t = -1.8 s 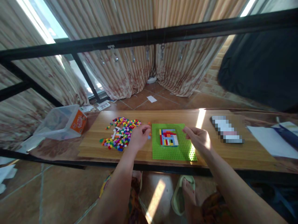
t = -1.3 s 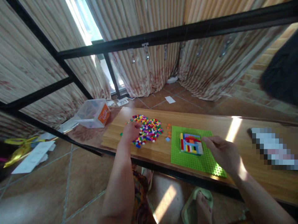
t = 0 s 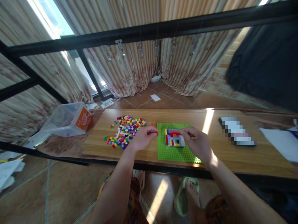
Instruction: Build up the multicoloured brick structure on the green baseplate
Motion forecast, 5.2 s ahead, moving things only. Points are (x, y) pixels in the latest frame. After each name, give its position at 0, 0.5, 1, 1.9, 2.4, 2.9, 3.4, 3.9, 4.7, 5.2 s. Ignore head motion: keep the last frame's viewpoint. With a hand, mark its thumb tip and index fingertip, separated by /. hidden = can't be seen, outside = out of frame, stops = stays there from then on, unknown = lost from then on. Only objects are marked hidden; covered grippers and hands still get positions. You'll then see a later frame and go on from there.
small red brick: (157, 133) (172, 134) hidden hidden hidden hidden hidden hidden hidden hidden
left hand: (156, 135)/(159, 135) (171, 136)/(173, 131) (144, 133)/(147, 133) (120, 130)/(121, 129) (121, 129)/(122, 129) (123, 130)/(125, 129) (122, 130)/(123, 129) (123, 129)/(124, 129) (129, 126)/(130, 126) (129, 126)/(130, 127)
right hand: (181, 131)/(179, 134) (176, 137)/(172, 133) (177, 138)/(174, 137) (175, 138)/(173, 138) (175, 139)/(173, 139) (151, 145)/(148, 145) (140, 143)/(140, 143) (143, 145)/(142, 146) (179, 134)/(179, 135) (177, 133)/(178, 133)

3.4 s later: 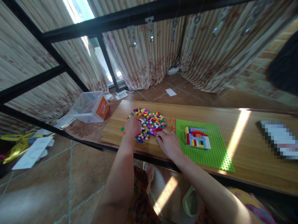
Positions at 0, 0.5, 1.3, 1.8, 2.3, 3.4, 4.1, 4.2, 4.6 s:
small magenta brick: hidden hidden hidden hidden hidden (146, 137) (154, 131) (168, 132) (181, 133)
left hand: (138, 122)/(139, 121) (140, 120)/(140, 121) (146, 118)/(146, 118) (146, 119)/(146, 119) (149, 120)/(150, 120) (144, 141)/(146, 140) (158, 134)/(159, 136) (168, 134)/(170, 136) (182, 138)/(182, 133)
right hand: (157, 137)/(156, 137) (160, 139)/(158, 141) (205, 133)/(203, 135) (201, 132)/(202, 132) (200, 132)/(202, 131) (181, 138)/(178, 138) (180, 137)/(176, 137) (180, 137)/(176, 135) (183, 135)/(181, 137)

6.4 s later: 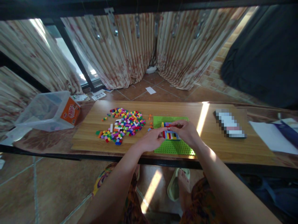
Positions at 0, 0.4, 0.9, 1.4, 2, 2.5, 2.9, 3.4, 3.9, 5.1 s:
small white brick: hidden hidden hidden hidden hidden hidden (161, 125) (169, 125) (172, 125) (169, 128)
left hand: (162, 139)/(170, 131) (162, 140)/(170, 131) (157, 137)/(162, 132) (136, 135)/(139, 133) (134, 126)/(137, 124) (138, 128)/(140, 129) (160, 126)/(161, 127) (173, 124)/(171, 128) (174, 123)/(173, 128) (166, 129)/(168, 132)
right hand: (169, 127)/(169, 127) (170, 127)/(170, 127) (175, 122)/(174, 123) (175, 121)/(174, 123) (174, 123)/(174, 124) (174, 123)/(173, 125) (166, 129)/(164, 127) (172, 126)/(169, 127) (175, 125)/(173, 125) (175, 128)/(173, 130)

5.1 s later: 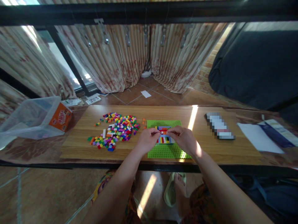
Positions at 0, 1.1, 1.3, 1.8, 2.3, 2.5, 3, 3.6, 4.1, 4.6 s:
left hand: (159, 134)/(162, 136) (159, 135)/(162, 136) (159, 135)/(162, 136) (158, 135)/(162, 136) (123, 127)/(126, 126) (120, 127)/(120, 127) (122, 126)/(124, 128) (159, 133)/(160, 133) (162, 133)/(164, 134) (160, 133)/(162, 132)
right hand: (168, 133)/(166, 134) (169, 132)/(166, 131) (168, 133)/(166, 131) (167, 133)/(167, 129) (172, 130)/(171, 129) (171, 130)/(169, 130) (170, 131)/(167, 130) stops

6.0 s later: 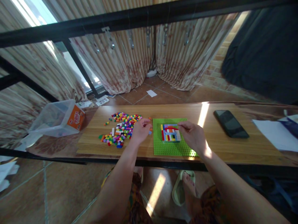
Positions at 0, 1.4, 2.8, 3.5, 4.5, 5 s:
left hand: (149, 126)/(151, 122) (130, 129)/(135, 127) (132, 129)/(137, 129) (132, 133)/(136, 131) (148, 129)/(150, 129) (135, 128)/(138, 127)

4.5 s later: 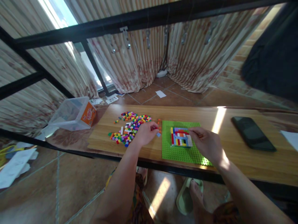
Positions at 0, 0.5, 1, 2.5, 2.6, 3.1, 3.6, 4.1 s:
left hand: (158, 130)/(160, 131) (144, 128)/(147, 127) (130, 133)/(134, 130) (177, 134)/(178, 134) (177, 134)/(178, 133) (174, 135)/(177, 132) stops

